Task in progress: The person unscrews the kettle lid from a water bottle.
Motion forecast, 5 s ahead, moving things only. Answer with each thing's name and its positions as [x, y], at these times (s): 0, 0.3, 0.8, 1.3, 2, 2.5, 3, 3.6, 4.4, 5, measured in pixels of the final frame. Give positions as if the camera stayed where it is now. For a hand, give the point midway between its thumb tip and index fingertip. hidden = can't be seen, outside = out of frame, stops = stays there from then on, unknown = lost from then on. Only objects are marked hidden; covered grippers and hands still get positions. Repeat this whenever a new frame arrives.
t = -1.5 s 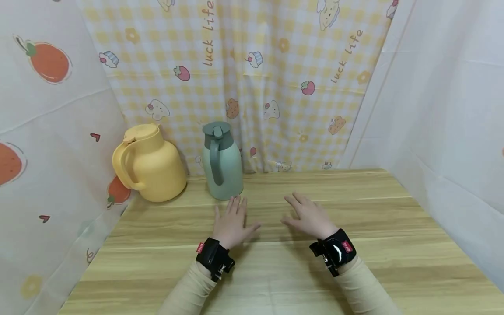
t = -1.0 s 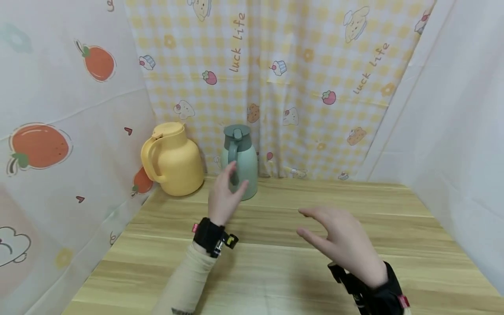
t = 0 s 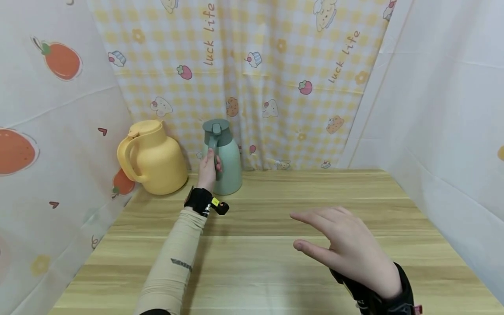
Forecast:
green thermos kettle: [224, 164] [226, 165] [229, 172] [237, 183] [260, 202] [259, 204] [258, 205] stops
green kettle lid: [216, 126] [218, 127] [221, 133] [233, 143] [260, 160] [257, 160] [255, 160] [249, 162] stops
left hand: [210, 156] [212, 157] [216, 166] [225, 181] [246, 206] [247, 205] [250, 196] [245, 192] [248, 196] [246, 198]
right hand: [289, 232] [291, 233] [289, 234] [283, 233] [280, 233] [285, 191] [259, 157] [249, 171] stops

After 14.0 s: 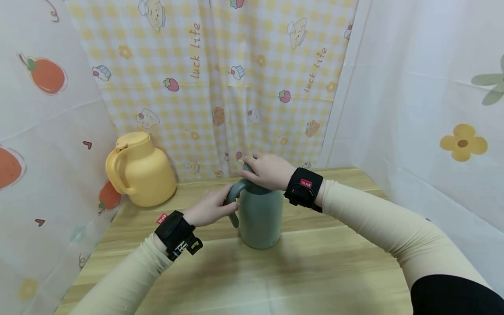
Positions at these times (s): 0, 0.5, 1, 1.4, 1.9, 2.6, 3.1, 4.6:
right hand: [238, 167] [239, 167] [240, 169] [242, 171] [243, 173] [245, 163] [238, 169] [255, 171]

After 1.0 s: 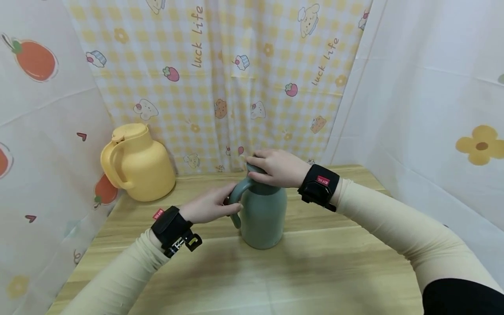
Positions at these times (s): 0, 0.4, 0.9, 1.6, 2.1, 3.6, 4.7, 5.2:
right hand: [244, 168] [245, 170] [247, 172] [249, 163] [242, 168] [260, 171] [256, 172] [259, 166]

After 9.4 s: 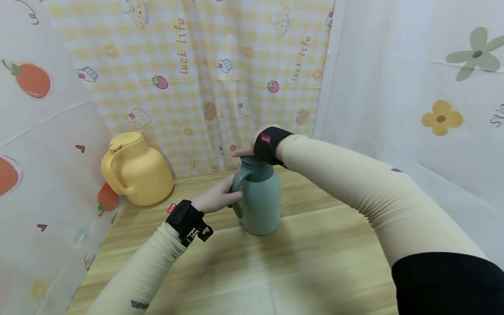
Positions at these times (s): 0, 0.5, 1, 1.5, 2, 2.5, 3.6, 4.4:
left hand: [239, 191] [241, 194] [242, 192] [243, 192] [242, 193] [240, 195] [251, 154] [254, 158]
right hand: [245, 155] [246, 158] [249, 156] [250, 158] [251, 158] [250, 156] [225, 199] [232, 201]

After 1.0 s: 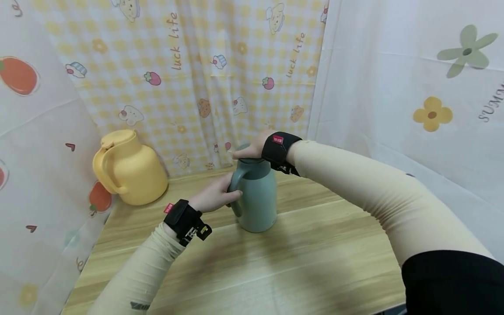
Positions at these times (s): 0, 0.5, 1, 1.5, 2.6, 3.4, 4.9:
left hand: [239, 190] [240, 190] [239, 190] [237, 192] [248, 151] [250, 156] [255, 156]
right hand: [245, 153] [247, 155] [248, 156] [247, 153] [222, 197] [229, 198] [229, 200]

